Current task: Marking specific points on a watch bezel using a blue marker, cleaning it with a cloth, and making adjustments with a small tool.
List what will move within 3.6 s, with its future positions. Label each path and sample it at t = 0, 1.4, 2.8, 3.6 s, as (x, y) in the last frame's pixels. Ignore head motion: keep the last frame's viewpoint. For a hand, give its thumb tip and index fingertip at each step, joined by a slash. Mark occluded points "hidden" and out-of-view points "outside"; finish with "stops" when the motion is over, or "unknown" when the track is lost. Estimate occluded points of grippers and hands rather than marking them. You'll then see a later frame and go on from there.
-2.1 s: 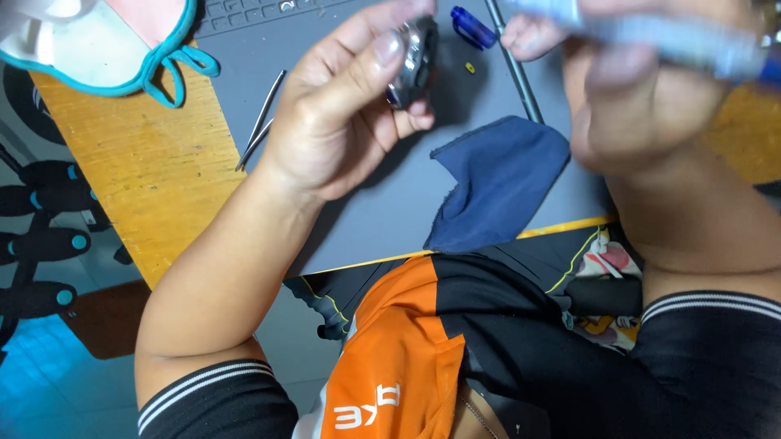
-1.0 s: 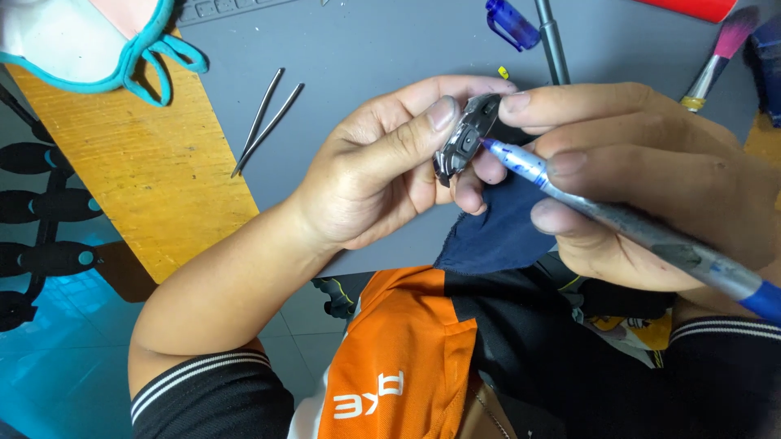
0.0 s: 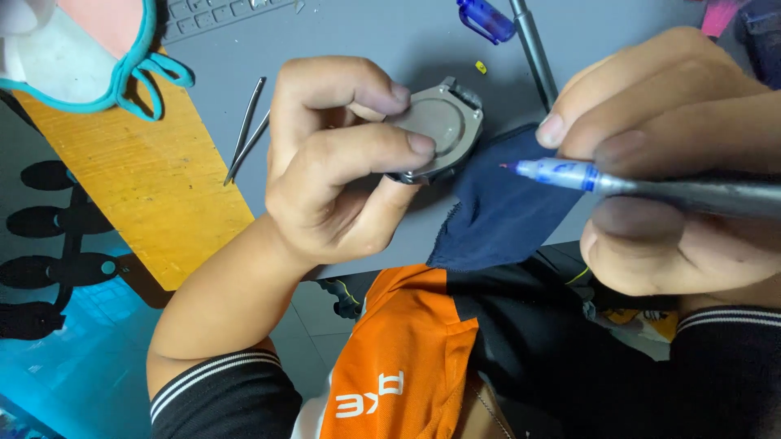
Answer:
black and silver watch case: (434, 129) (453, 128) (442, 117) (449, 143)
blue marker pen: (659, 189) (649, 133) (638, 209) (629, 116)
left hand: (410, 159)/(416, 140) (413, 160)/(447, 136) (415, 150)/(437, 115) (423, 156)/(444, 106)
right hand: (590, 203)/(610, 147) (546, 150)/(575, 117) (522, 151)/(522, 136) (500, 142)/(510, 135)

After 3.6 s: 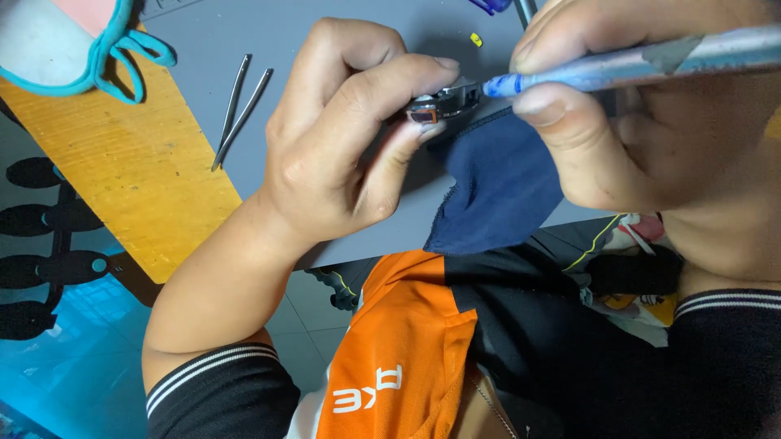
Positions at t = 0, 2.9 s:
black and silver watch case: (445, 102) (424, 100)
left hand: (418, 116)/(439, 63) (396, 96)/(431, 66)

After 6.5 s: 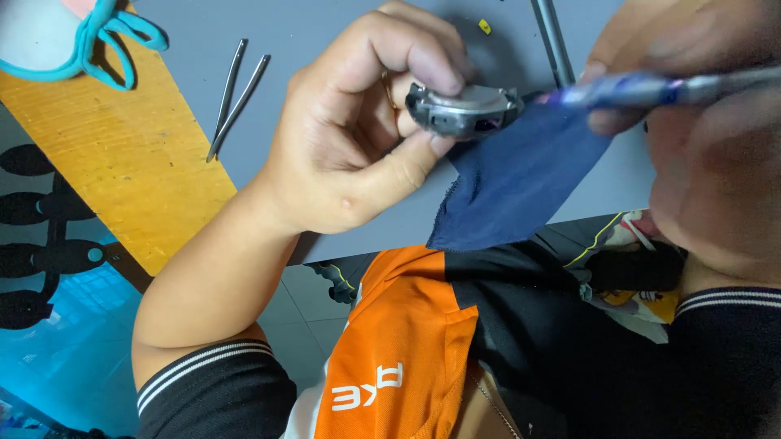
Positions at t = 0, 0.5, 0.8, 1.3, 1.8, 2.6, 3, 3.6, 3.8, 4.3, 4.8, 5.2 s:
black and silver watch case: (464, 111) (439, 86) (438, 82) (428, 78) (429, 66) (433, 75) (409, 34) (428, 40) (429, 41) (431, 40) (433, 42) (440, 38)
blue marker pen: (671, 89) (617, 102) (608, 95) (571, 98) (598, 53) (594, 47) outside (674, 46) (675, 38) (665, 68) (657, 61) (657, 40)
left hand: (453, 131)/(451, 88) (422, 94)/(422, 49) (415, 85)/(423, 41) (417, 89)/(426, 35) (408, 66)/(412, 16) (415, 69)/(424, 20) (400, 52)/(403, 16) (422, 62)/(425, 18) (424, 59)/(428, 16) (426, 65)/(430, 21) (423, 67)/(436, 28) (419, 64)/(447, 27)
right hand: (757, 103)/(681, 21) (495, 122)/(539, 99) (487, 127)/(537, 99) (465, 138)/(520, 96) (503, 96)/(541, 42) (500, 82)/(524, 41) (632, 42)/outside (567, 65)/(564, 13) (571, 72)/(567, 20) (559, 89)/(562, 28) (552, 73)/(554, 38) (565, 56)/(561, 32)

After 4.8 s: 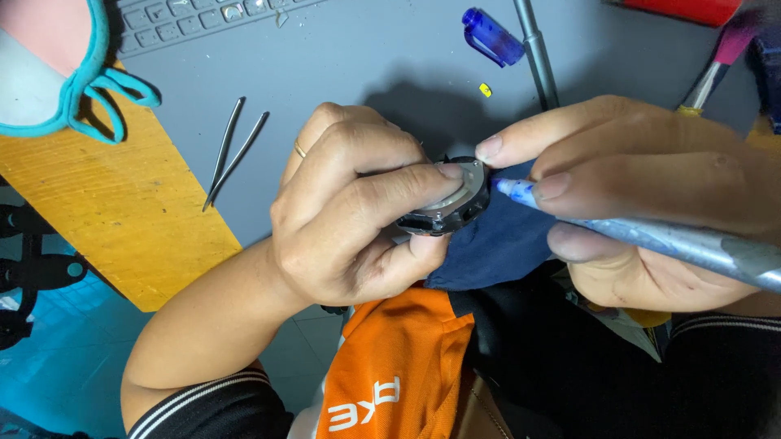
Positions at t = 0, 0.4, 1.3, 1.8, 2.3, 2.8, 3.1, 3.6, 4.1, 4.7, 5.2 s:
black and silver watch case: (445, 196) (452, 194) (407, 220) (438, 234) (454, 245) (457, 235) (465, 241) (474, 228) stops
blue marker pen: (647, 233) (647, 227) (659, 173) (601, 225) (598, 231) (622, 232) (621, 233) (612, 260) (608, 269) (595, 282) (604, 275)
left hand: (438, 230)/(446, 173) (435, 229)/(457, 173) (372, 259)/(405, 191) (407, 253)/(455, 168) (424, 253)/(450, 186) (440, 269)/(400, 210) (452, 276)/(406, 228) (449, 256)/(450, 213) (447, 249)/(453, 206) (467, 248)/(470, 198) (451, 249)/(461, 210)
right hand: (552, 213)/(556, 193) (566, 216)/(563, 199) (575, 247)/(627, 168) (504, 296)/(558, 243) (499, 299)/(551, 225) (540, 276)/(550, 215) (523, 271)/(552, 213) (510, 257)/(543, 252) (499, 260)/(540, 267) (489, 280)/(537, 283) (497, 275)/(539, 276)

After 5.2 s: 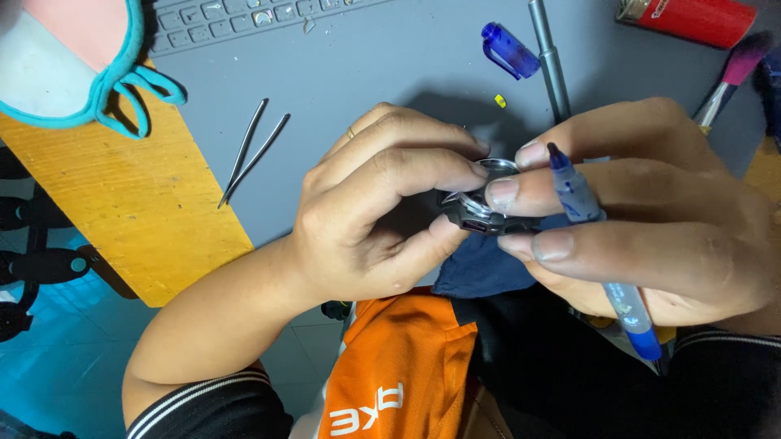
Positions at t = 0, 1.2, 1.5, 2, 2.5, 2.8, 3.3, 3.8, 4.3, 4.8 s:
black and silver watch case: (488, 198) (393, 298) (310, 335) (279, 347) (331, 371) (358, 347) (378, 415) (406, 337) (414, 340) (409, 306)
blue marker pen: (605, 252) (676, 163) (673, 173) (605, 37) stops
navy blue cleaning cloth: (481, 266) (481, 266) (481, 266) (481, 266) (495, 285) (492, 314) (594, 297) (584, 229) (562, 233) (550, 226)
left hand: (467, 209)/(477, 176) (397, 316)/(368, 298) (316, 339)/(274, 339) (317, 352)/(296, 348) (341, 373)/(315, 369) (363, 352)/(321, 340) (378, 413)/(354, 414) (405, 360)/(397, 310) (416, 361)/(415, 315) (412, 330)/(411, 278)
right hand: (505, 248)/(546, 239) (648, 238)/(690, 217) (717, 221)/(643, 196) (494, 296)/(514, 251) (510, 352)/(494, 314) outside (538, 389)/(539, 330) (517, 347)/(538, 309) (486, 330)/(490, 317) (475, 302)/(473, 327)

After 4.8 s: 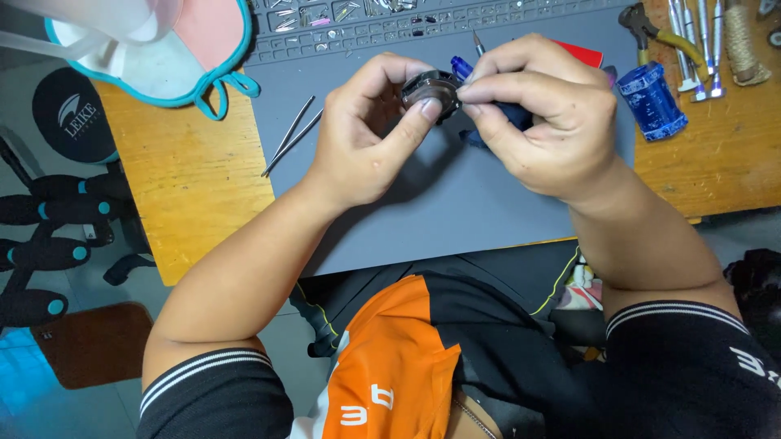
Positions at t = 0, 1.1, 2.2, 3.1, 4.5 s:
black and silver watch case: (432, 94) (443, 113) (427, 94) (432, 112) (433, 117)
navy blue cleaning cloth: (503, 122) (523, 174) (508, 118) (461, 120) (460, 126)
left hand: (434, 104)/(432, 80) (445, 126)/(449, 98) (427, 103)/(435, 83) (429, 111)/(442, 121) (429, 113)/(440, 130)
right hand: (464, 91)/(464, 91) (472, 109)/(475, 99) (457, 97)/(465, 95) (462, 121)/(460, 119) (467, 121)/(462, 126)

